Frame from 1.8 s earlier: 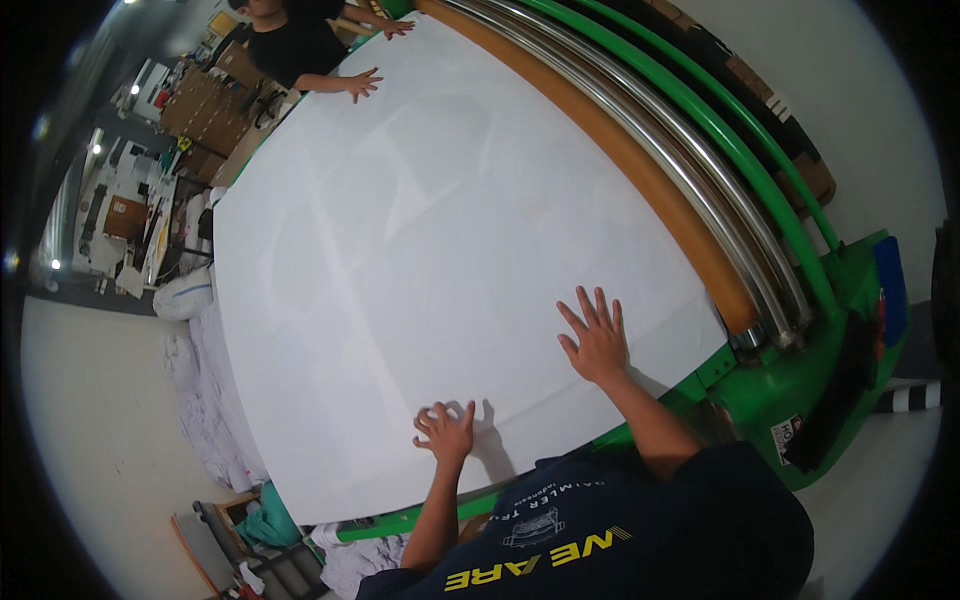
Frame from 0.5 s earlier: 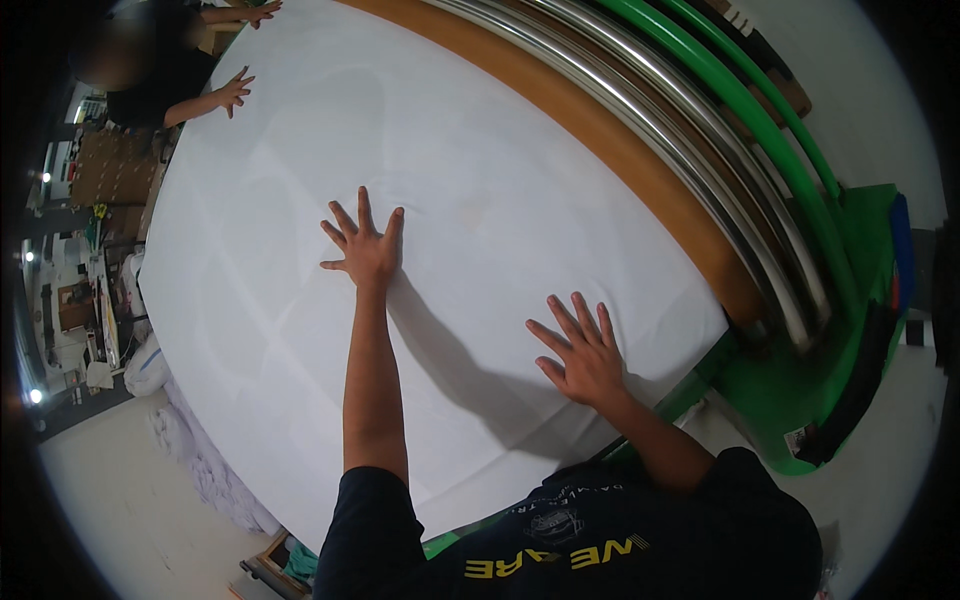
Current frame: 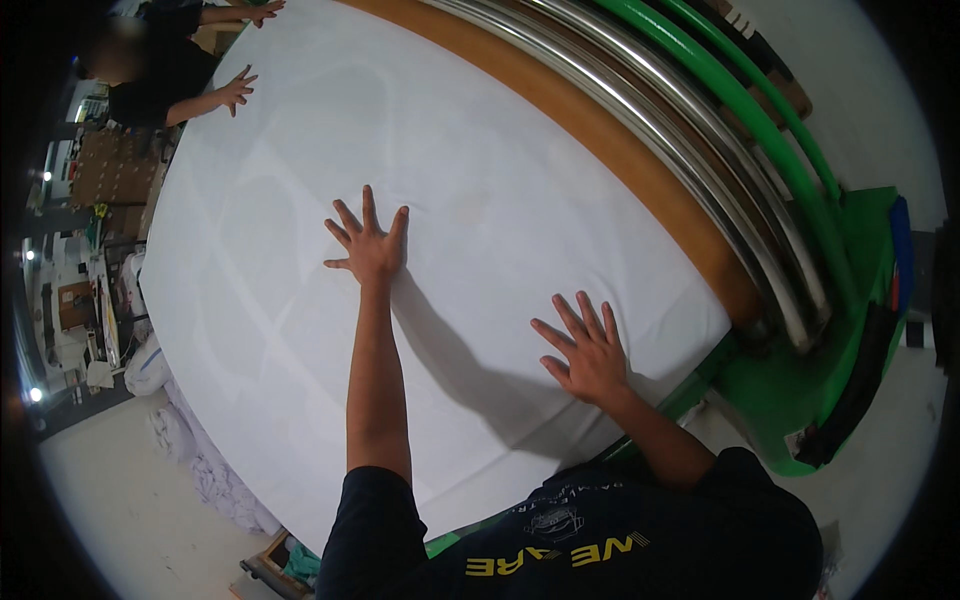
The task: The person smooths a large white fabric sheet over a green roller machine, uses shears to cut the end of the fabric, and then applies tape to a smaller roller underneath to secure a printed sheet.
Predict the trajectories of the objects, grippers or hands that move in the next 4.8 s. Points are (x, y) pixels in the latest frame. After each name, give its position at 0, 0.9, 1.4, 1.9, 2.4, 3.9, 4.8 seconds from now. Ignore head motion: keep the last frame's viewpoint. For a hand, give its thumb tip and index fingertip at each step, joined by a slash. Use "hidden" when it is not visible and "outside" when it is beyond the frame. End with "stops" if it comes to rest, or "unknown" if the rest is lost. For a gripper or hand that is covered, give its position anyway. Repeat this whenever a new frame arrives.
large white fabric sheet: (417, 255) (408, 257) (401, 258) hidden hidden (394, 258) (328, 284)

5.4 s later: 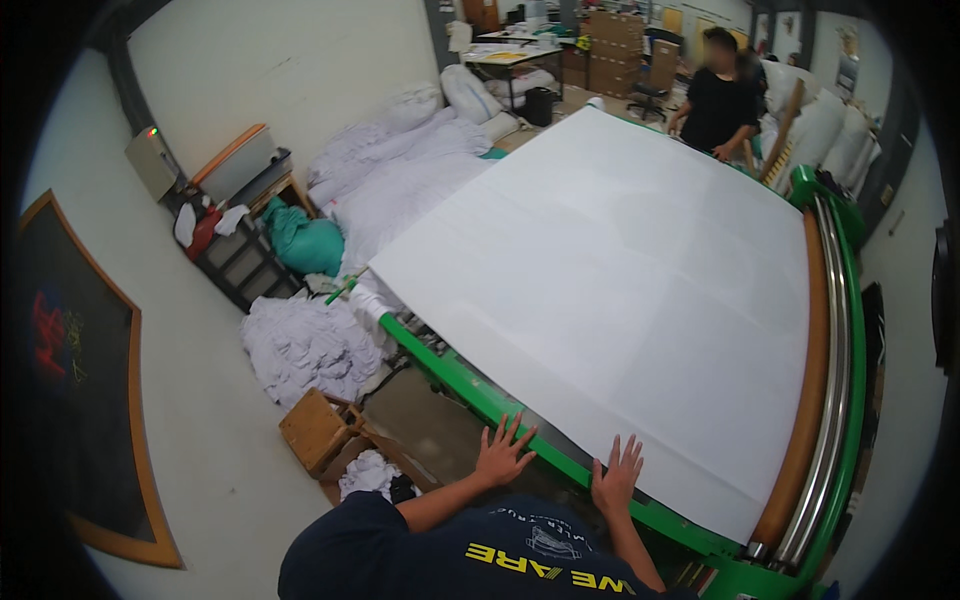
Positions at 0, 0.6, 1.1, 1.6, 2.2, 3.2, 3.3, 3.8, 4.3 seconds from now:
dark metal adjustment knob: hidden hidden (390, 363) (390, 363) (397, 373) (395, 367) (399, 370) stops
left hand: (532, 454)/(533, 427) (422, 436)/(406, 411) (417, 401)/(405, 386) (399, 386)/(418, 399) (399, 383)/(415, 388) (397, 367)/(408, 376) (401, 373)/(414, 383) (413, 377)/(427, 386) (408, 375)/(420, 378)
right hand: (595, 463)/(620, 437) (435, 419)/(436, 385) (409, 396)/(403, 371) (382, 331)/(375, 306) stops

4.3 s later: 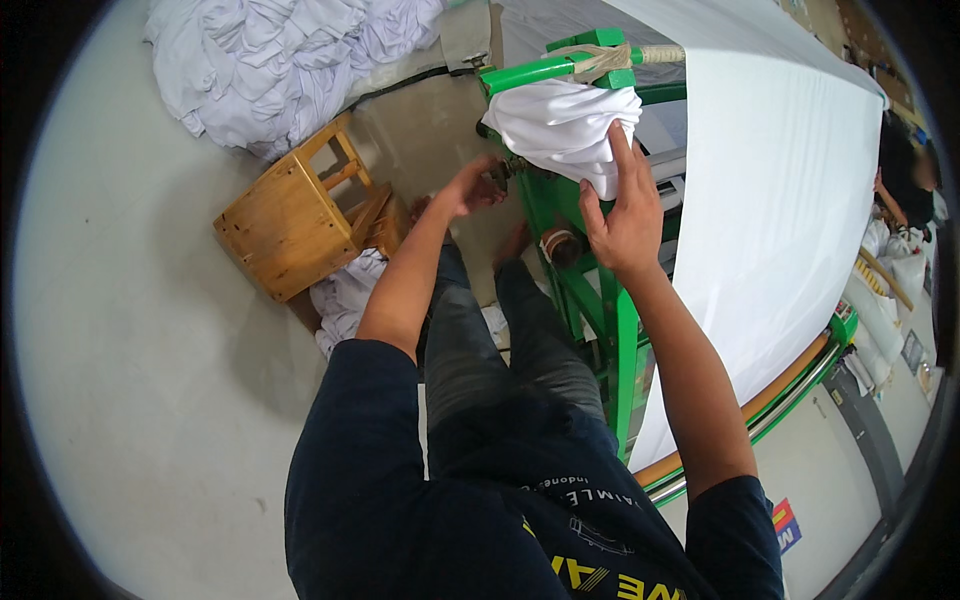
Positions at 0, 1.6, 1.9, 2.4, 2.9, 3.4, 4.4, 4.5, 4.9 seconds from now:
left hand: (504, 170)/(508, 161) (511, 182)/(509, 165) (519, 184)/(511, 153) (512, 188)/(508, 154) (513, 190)/(508, 156) (489, 156)/(494, 171) (513, 300)/(509, 257) (574, 342)/(598, 310) (636, 408)/(675, 390)
right hand: (591, 186)/(614, 124) (591, 189)/(615, 128) (592, 189)/(615, 127) (591, 188)/(613, 127) (589, 187)/(611, 127) (589, 185)/(614, 126) (585, 391)/(617, 375) (603, 414)/(636, 401) (607, 441)/(629, 439)

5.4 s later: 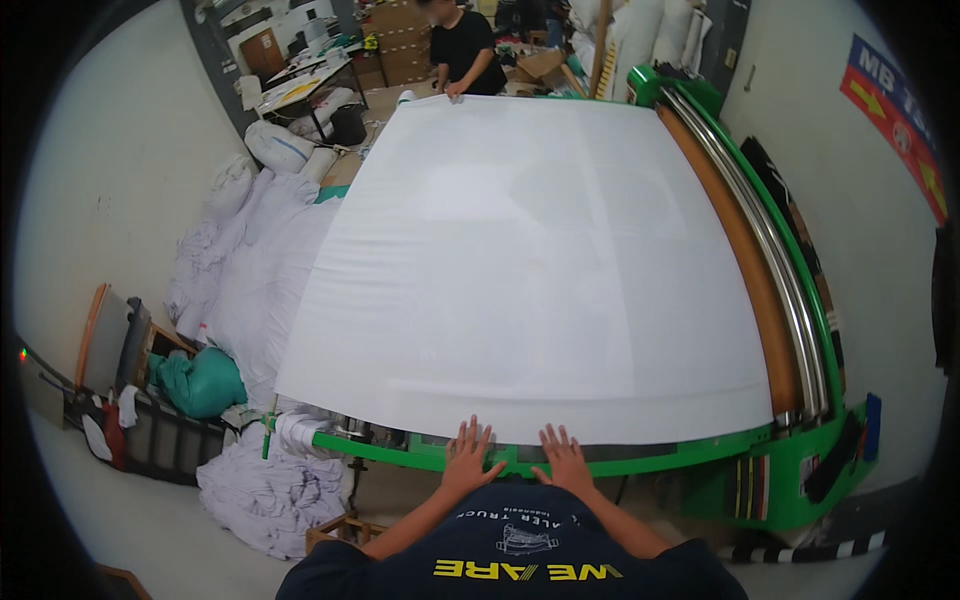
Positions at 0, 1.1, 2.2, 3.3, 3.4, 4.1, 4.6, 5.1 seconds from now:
large white fabric sheet: (525, 255) (525, 255) (514, 291) (502, 258) (536, 264) (550, 280) stops
left hand: (504, 463)/(487, 424) (591, 472)/(597, 429) (464, 418)/(435, 400) (278, 424)/(274, 423) (294, 406)/(282, 409) (528, 366)/(520, 339) (551, 377)/(538, 347) (552, 377)/(538, 348)
right hand: (532, 469)/(543, 431) (607, 479)/(634, 447) (619, 397)/(627, 368) (620, 399)/(636, 375) (628, 399)/(645, 375) (669, 374)/(687, 353) (707, 357)/(719, 336) (705, 374)/(717, 353)

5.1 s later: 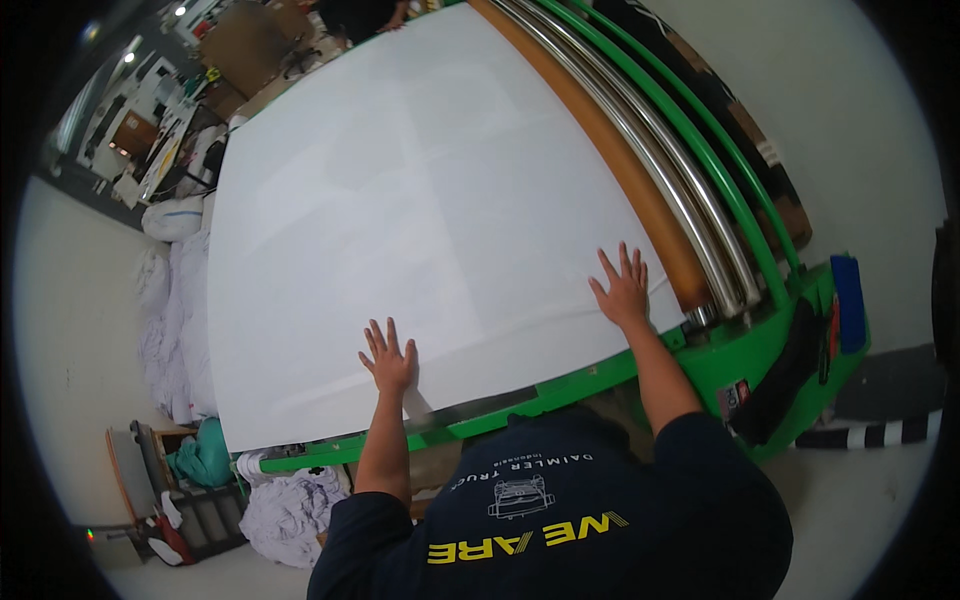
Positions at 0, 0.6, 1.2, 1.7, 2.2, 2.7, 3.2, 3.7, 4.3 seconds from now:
large white fabric sheet: (420, 217) (382, 228) (382, 235) (372, 237) (364, 239) (354, 235) (382, 217) (390, 221) (358, 259)
right hand: (594, 280)/(604, 249) (599, 284)/(605, 253) (586, 218)/(589, 191) (608, 280)/(618, 253) (608, 274)/(616, 243) (603, 242)/(613, 216) (582, 289)/(591, 257) (575, 323)/(582, 289) (535, 321)/(541, 286)

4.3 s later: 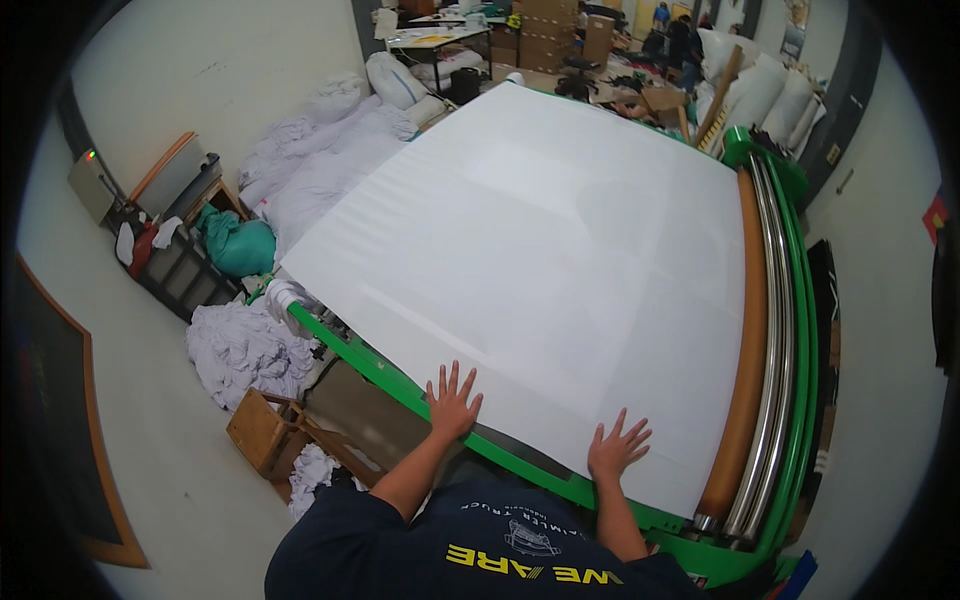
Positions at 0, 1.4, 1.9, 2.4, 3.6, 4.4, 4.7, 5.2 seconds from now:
large white fabric sheet: (547, 270) (475, 252) (488, 249) (531, 238) (606, 295) (612, 328) (611, 320) (599, 317)
left hand: (481, 395)/(475, 368) (298, 265)/(301, 265) (297, 296)/(290, 292) (353, 291)/(340, 280) (509, 372)/(505, 341) (531, 409)/(526, 380) (535, 411)/(534, 382) (534, 410)/(537, 383)
right hand: (603, 427)/(629, 409) (581, 411)/(609, 399) (582, 405)/(610, 392) (559, 400)/(590, 387) (764, 544)/(779, 543) (773, 599)/(774, 597) outside (794, 599)/outside

